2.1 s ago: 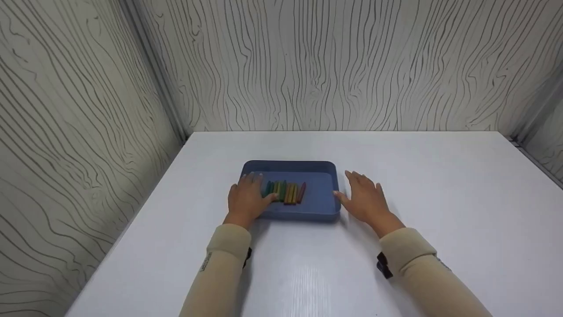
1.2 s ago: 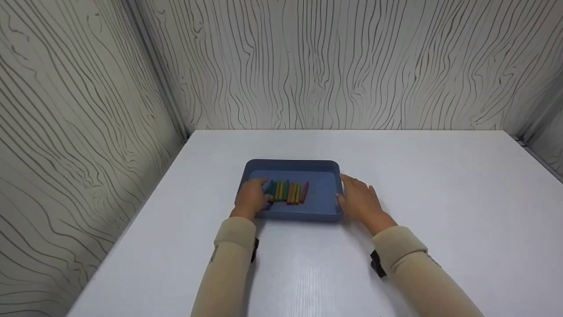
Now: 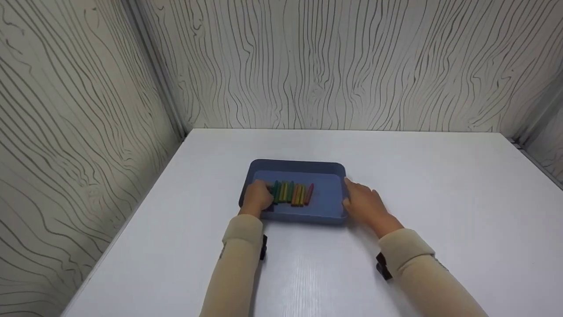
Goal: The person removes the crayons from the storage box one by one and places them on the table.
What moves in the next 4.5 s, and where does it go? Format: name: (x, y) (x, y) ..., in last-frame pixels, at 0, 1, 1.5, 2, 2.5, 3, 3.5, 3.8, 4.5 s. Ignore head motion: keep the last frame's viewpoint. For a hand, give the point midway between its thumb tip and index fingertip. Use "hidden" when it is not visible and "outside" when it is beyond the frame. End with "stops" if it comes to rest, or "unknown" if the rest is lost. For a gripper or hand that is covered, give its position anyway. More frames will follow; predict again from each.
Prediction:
blue plastic storage tray: (295, 191) (314, 194) (327, 196) (342, 202) (357, 206) (363, 210) stops
green crayon: (275, 188) (294, 190) (298, 185) (279, 184) (283, 196) (292, 204) (295, 208) (296, 209) (295, 214)
left hand: (277, 199) (296, 202) (300, 198) (282, 199) (286, 212) (294, 219) (298, 223) (298, 224) (293, 206)
right hand: (353, 195) (373, 198) (387, 201) (402, 206) (419, 213) (426, 217) stops

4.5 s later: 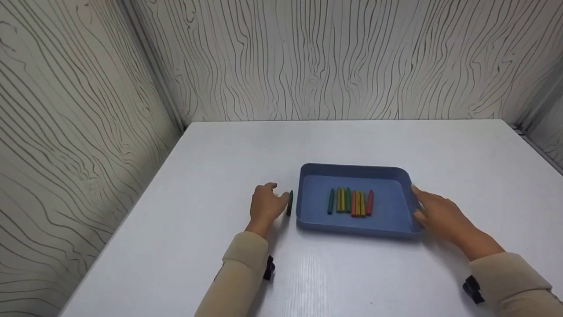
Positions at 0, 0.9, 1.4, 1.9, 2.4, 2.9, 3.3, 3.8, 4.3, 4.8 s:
left hand: (288, 197) (293, 185) (304, 180) (321, 182) (332, 190) (336, 198) (339, 203) (338, 208) stops

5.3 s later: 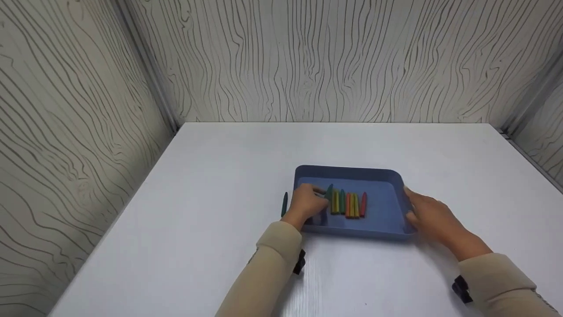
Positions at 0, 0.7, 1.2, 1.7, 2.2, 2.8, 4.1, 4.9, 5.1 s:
green crayon: (328, 193) (303, 178) (281, 185) (280, 197) (281, 201) stops
left hand: (332, 205) (308, 189) (286, 197) (285, 208) (284, 213) (281, 211) (295, 193) (325, 193) (330, 194)

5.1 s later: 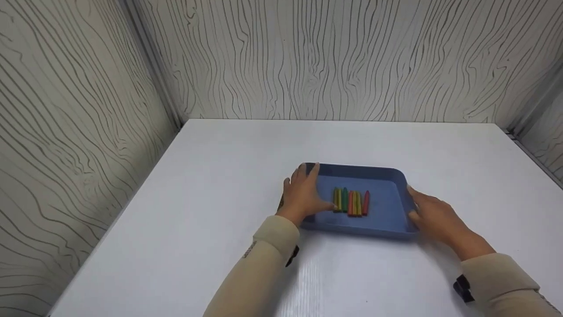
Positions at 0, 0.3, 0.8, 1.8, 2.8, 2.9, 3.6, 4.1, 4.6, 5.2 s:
olive yellow crayon: (335, 199) (335, 199) (335, 199) (335, 199) (334, 196) (334, 196) (330, 181) (306, 174) (283, 181) (279, 193)
left hand: (333, 191) (337, 195) (341, 200) (345, 210) (338, 207) (338, 206) (332, 194) (309, 186) (288, 194) (283, 204)

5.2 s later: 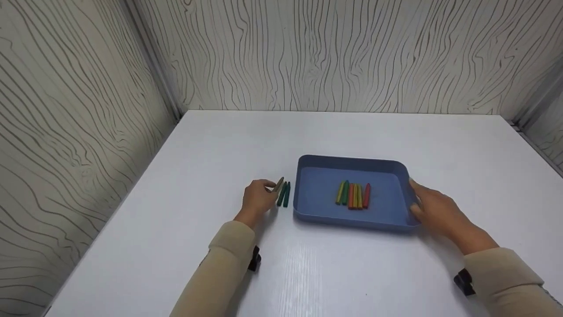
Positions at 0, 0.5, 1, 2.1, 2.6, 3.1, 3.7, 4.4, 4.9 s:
left hand: (283, 197) (281, 201) (279, 200) (287, 183) (297, 178) (319, 176) (340, 180) (348, 197) (349, 202)

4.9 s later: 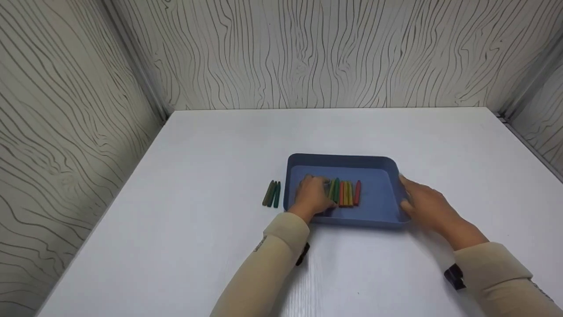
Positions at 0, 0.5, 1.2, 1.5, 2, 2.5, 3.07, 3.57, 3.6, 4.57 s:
yellow crayon: (331, 190) (331, 190) (329, 188) (323, 175) (288, 164) (265, 175) (262, 186) stops
left hand: (340, 200) (337, 201) (332, 197) (325, 187) (291, 176) (268, 188) (264, 197) (264, 199) (264, 200) (268, 190)

